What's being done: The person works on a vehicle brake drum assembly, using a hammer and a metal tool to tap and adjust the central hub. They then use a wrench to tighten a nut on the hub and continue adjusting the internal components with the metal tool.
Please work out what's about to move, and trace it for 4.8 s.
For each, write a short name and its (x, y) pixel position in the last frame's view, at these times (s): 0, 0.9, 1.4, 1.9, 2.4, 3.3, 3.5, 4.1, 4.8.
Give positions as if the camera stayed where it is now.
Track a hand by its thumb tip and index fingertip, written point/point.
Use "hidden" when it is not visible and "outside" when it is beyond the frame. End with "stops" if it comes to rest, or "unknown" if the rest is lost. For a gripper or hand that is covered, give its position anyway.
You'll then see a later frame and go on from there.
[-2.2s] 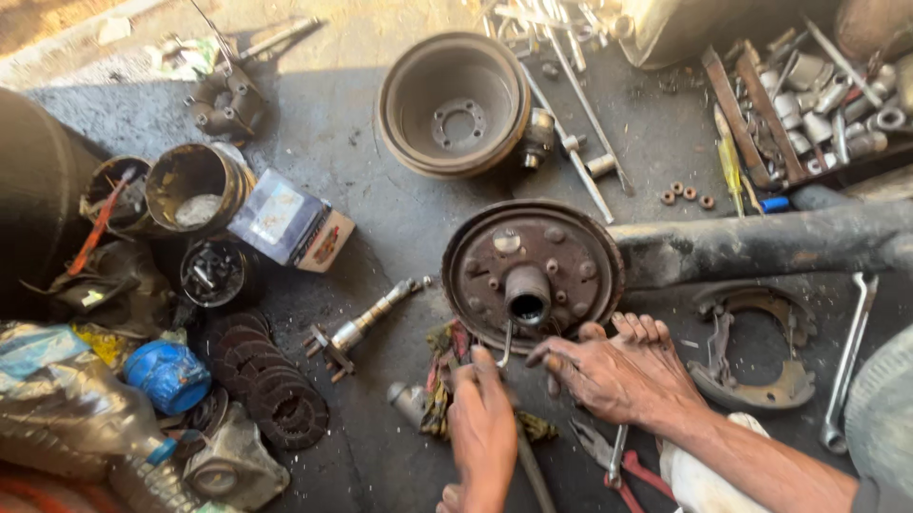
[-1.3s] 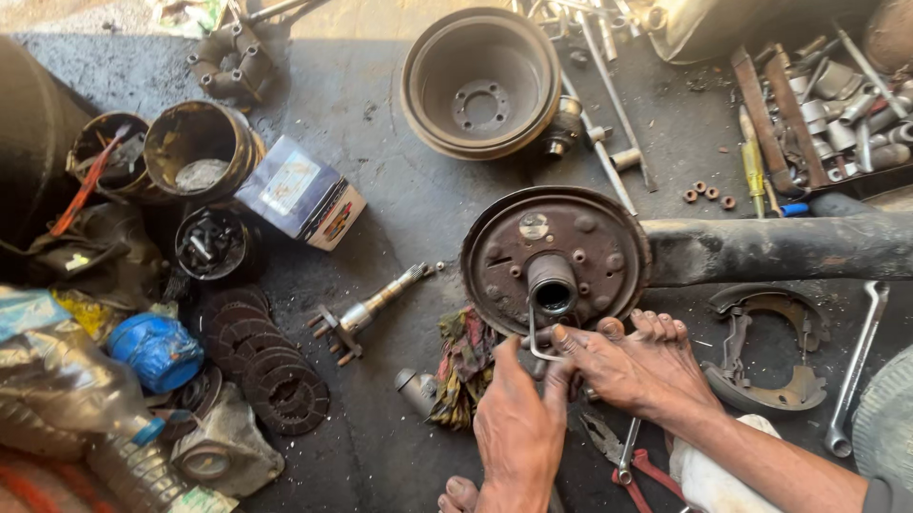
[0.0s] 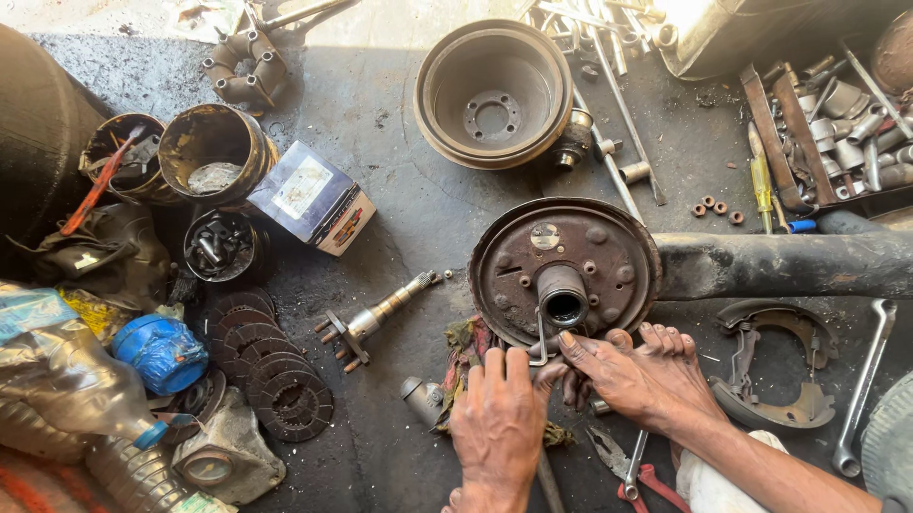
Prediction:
left hand: (557, 363)/(517, 371) (579, 374)/(540, 346) (569, 344)/(543, 366) (547, 367)/(506, 337) (549, 359)/(544, 384) (540, 382)/(549, 349) (560, 365)/(546, 348) (540, 330)/(539, 359) (557, 371)/(515, 363)
right hand: (586, 366)/(587, 344) (578, 366)/(577, 344) (571, 362)/(573, 344) (586, 374)/(589, 353) (595, 377)/(593, 346) (560, 364)/(549, 395) (552, 352)/(568, 377) (574, 359)/(588, 372) (581, 365)/(580, 355)

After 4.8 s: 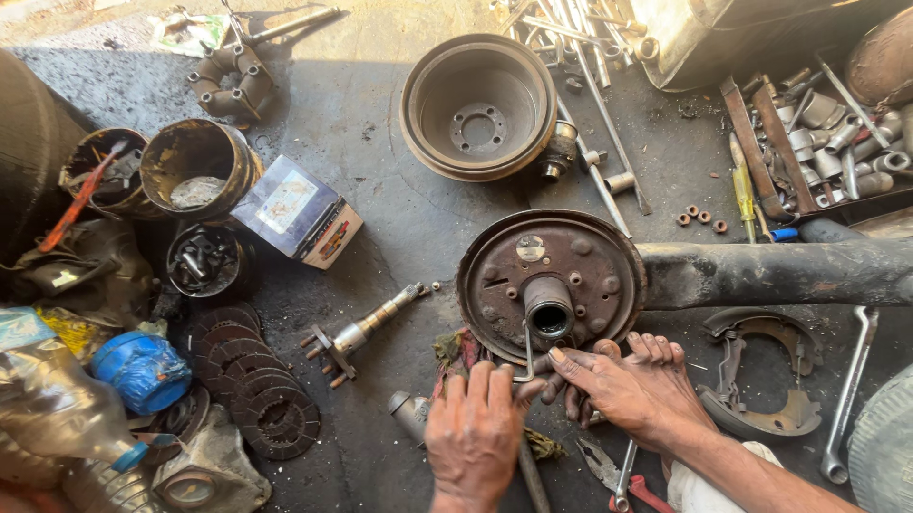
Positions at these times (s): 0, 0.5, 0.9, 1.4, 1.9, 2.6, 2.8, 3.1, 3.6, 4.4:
left hand: (540, 384)/(498, 376) (536, 372)/(529, 403) (557, 382)/(518, 382) (536, 353)/(524, 378) (532, 383)/(500, 348) (526, 366)/(565, 394) (536, 373)/(506, 367) (549, 401)/(538, 363) (513, 360)/(524, 393) (530, 389)/(501, 395)
right hand: (566, 376)/(565, 366) (565, 380)/(570, 360) (563, 374)/(571, 358) (558, 376)/(571, 357) (559, 382)/(569, 360) (575, 383)/(570, 352) (579, 381)/(569, 355) (571, 380)/(567, 358) (556, 369)/(552, 372) (543, 344)/(532, 369)

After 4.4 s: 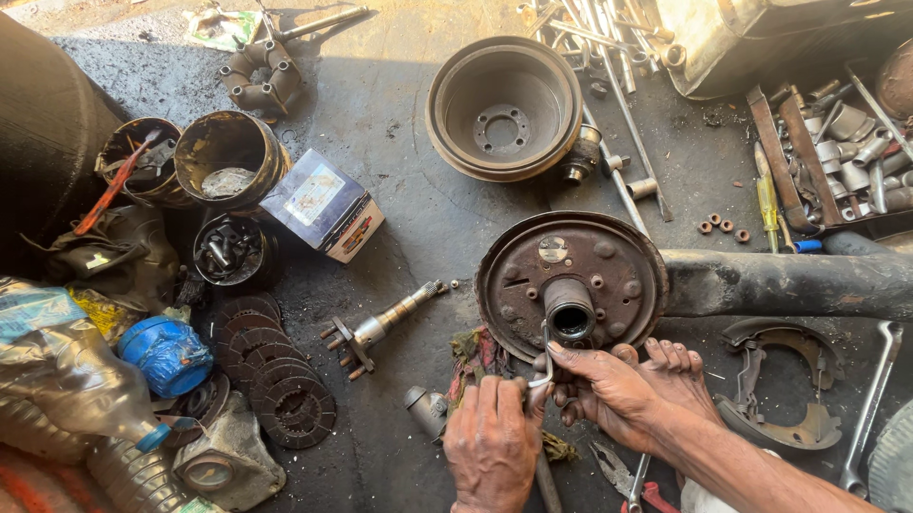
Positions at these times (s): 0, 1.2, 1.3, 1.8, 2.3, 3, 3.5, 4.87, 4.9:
L-shaped metal hex key: (548, 359) (545, 342) (549, 336) (551, 362) (548, 357) (549, 358) (549, 363) (554, 383) (554, 384)
left hand: (545, 391)/(517, 395) (575, 369)/(547, 381) (554, 356)/(544, 380) (554, 389)/(516, 371) (555, 384)/(550, 409) (586, 388)/(554, 370) (519, 372)/(542, 388) (526, 385)/(519, 393) (518, 385)/(515, 393)
right hand: (559, 347)/(547, 371) (573, 348)/(571, 367) (569, 346)/(558, 362) (559, 347)/(544, 367) (561, 348)/(537, 361) (560, 349)/(565, 365) (560, 346)/(540, 360) (557, 350)/(563, 374) (555, 354)/(562, 378)

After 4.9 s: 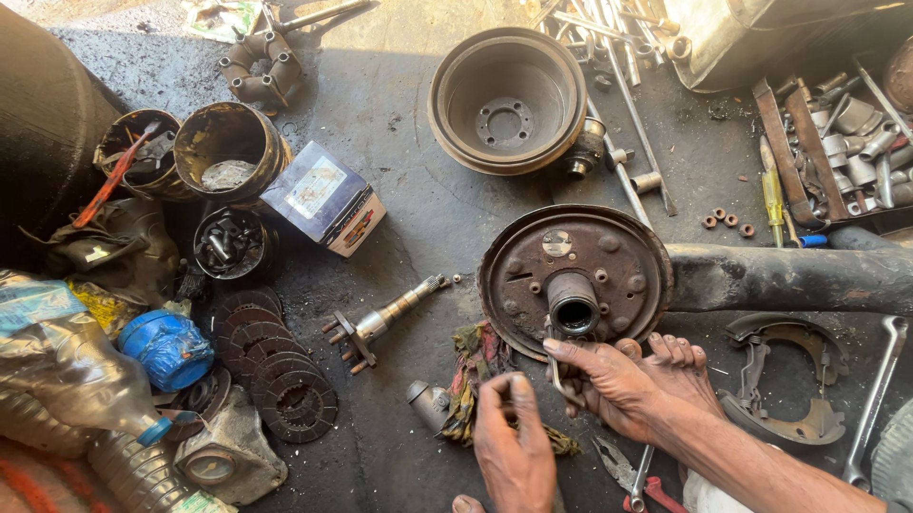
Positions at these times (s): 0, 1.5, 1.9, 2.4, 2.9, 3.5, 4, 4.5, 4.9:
L-shaped metal hex key: (556, 376) (526, 342) (532, 320) (534, 312) (541, 310) (533, 296) (531, 319) (531, 306) (537, 320)
small rusty bolt: hidden (434, 325) (486, 299) stops
left hand: (521, 376)/(518, 384) (531, 388)/(513, 368) (528, 371)/(520, 348) (540, 354)/(531, 330) (554, 335)/(537, 331) (535, 297)/(531, 335) (536, 345)/(494, 353) (533, 315)/(571, 356) (551, 349)/(529, 309)
right hand: (558, 346)/(565, 370) (538, 335)/(513, 340) (537, 342)/(512, 329) (544, 346)/(521, 350) (554, 331)/(547, 293) (577, 359)/(575, 336) (571, 363)/(568, 338) (582, 347)/(577, 336) (586, 342)/(584, 324)

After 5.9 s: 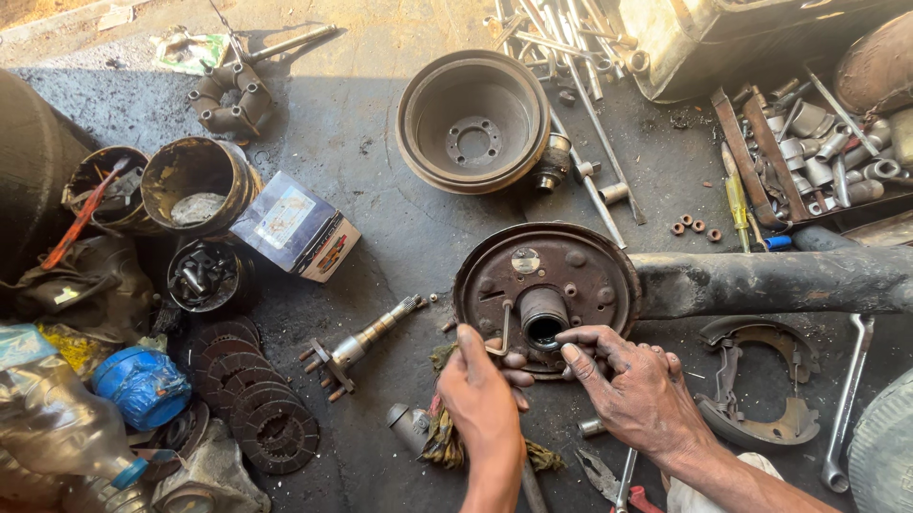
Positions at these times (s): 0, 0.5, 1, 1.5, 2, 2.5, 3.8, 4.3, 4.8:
left hand: (469, 331)/(504, 353) (500, 360)/(469, 360) (517, 344)/(530, 392) (536, 347)/(504, 365) (462, 349)/(497, 363) (519, 350)/(502, 385) (482, 350)/(477, 357) (513, 351)/(521, 390) (535, 377)/(518, 344)
right hand: (566, 356)/(563, 335) (567, 359)/(562, 339) (570, 353)/(569, 334) (580, 347)/(575, 331) stops

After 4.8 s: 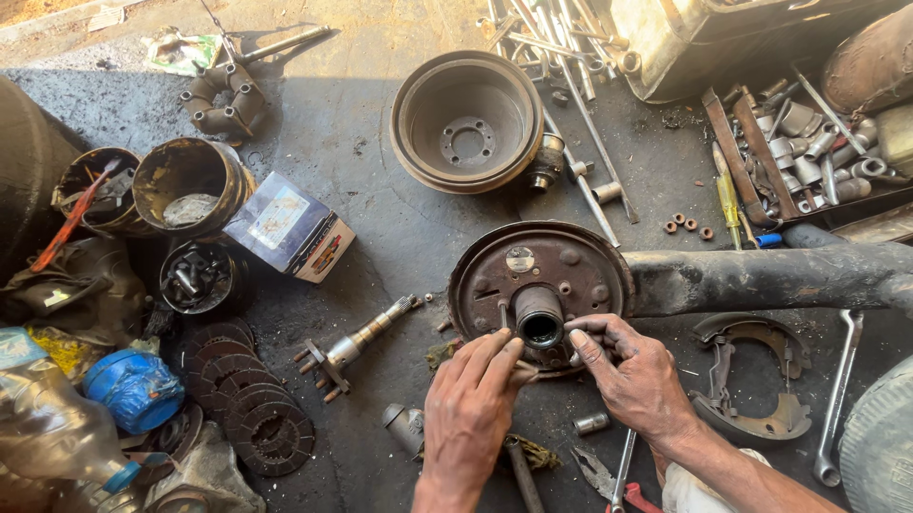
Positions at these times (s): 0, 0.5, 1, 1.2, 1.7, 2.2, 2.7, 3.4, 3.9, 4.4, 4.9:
L-shaped metal hex key: (504, 319) (503, 332) (502, 333) (503, 325) (503, 325) (502, 338) (504, 341) (503, 336) (507, 325) (503, 342) (507, 340)
left hand: (530, 375)/(512, 342) (478, 341)/(481, 353) (507, 365)/(492, 388) (505, 347)/(521, 386) (526, 351)/(504, 359) (461, 350)/(491, 370) (481, 370)/(487, 378) (493, 353)/(524, 368) (508, 348)/(504, 372) (470, 372)/(498, 383) (513, 375)/(489, 388)
right hand: (577, 342)/(571, 329) (579, 340)/(573, 327) (579, 340)/(573, 329) (580, 339)/(573, 326) (580, 341)/(574, 328) (583, 343)/(576, 331) (577, 346)/(572, 332) (566, 367)/(565, 347) (569, 361)/(566, 339) (551, 372)/(557, 363) (542, 394)/(538, 376)

